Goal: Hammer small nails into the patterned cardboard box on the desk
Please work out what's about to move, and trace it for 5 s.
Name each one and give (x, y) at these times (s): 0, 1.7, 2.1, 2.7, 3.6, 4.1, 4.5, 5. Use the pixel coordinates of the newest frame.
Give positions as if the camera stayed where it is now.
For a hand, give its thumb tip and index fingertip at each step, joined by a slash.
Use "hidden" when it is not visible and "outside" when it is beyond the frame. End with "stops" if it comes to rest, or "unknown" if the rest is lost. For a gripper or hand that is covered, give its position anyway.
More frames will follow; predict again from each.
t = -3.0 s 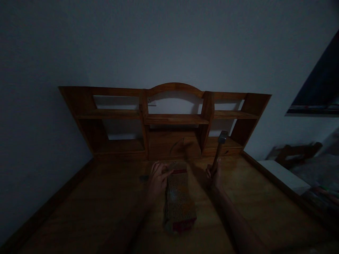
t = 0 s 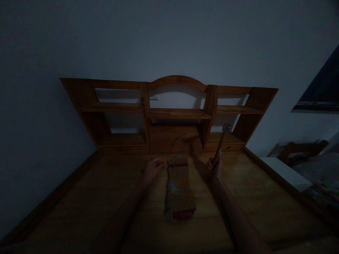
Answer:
wooden-handled hammer: (220, 145) hidden hidden (215, 145) (195, 162) (197, 160) stops
small nail: (165, 165) (173, 168) (174, 168) stops
left hand: (164, 163)/(163, 163) (174, 168)/(172, 169) (174, 168)/(172, 169) (175, 169)/(173, 171) (175, 169)/(169, 173) (174, 169)/(172, 170) stops

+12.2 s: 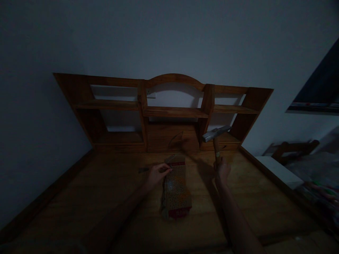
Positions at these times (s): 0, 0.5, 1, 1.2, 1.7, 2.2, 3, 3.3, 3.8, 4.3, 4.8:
wooden-handled hammer: (216, 148) (226, 147) (238, 146) (227, 150) (199, 162) (197, 159) (198, 158) (200, 157) (198, 160) (195, 166) (194, 166)

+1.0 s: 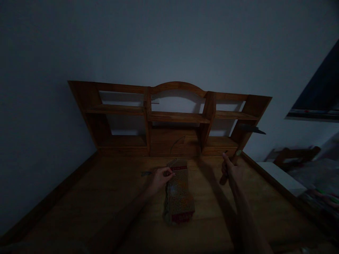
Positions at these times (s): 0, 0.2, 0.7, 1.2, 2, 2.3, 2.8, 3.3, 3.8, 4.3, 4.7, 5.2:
wooden-handled hammer: (239, 150) (229, 155) (202, 166) (200, 163) (201, 162) (203, 161) (201, 164) (197, 170) (196, 170) (205, 161) (207, 164) (209, 163)
left hand: (175, 174)/(172, 176) (175, 174)/(173, 175) (175, 174)/(173, 175) (175, 174)/(173, 175) (175, 174)/(172, 175) (175, 174)/(173, 175) (175, 174)/(173, 175) (175, 174)/(172, 174) (175, 175)/(172, 176) (174, 175)/(173, 175) (171, 183)/(170, 175) (172, 186)/(169, 175)
right hand: (225, 155)/(227, 163) (233, 166)/(237, 169) (215, 173)/(215, 173) (213, 169)/(214, 171) (215, 168)/(218, 171) (218, 168)/(220, 171) (215, 170)/(217, 173) (211, 176)/(214, 179) (211, 177)/(213, 179) (215, 171)/(216, 175) (217, 174)/(219, 179) (219, 175)/(220, 180)

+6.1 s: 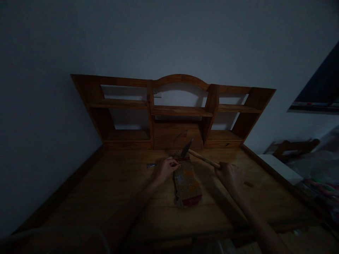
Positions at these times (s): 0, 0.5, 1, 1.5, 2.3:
wooden-handled hammer: (206, 160) (201, 167) (201, 167) (203, 155) (200, 160)
right hand: (219, 167)/(220, 171) (216, 173)/(216, 175) (216, 174)/(216, 176) (216, 163)/(217, 166) (212, 167)/(214, 170)

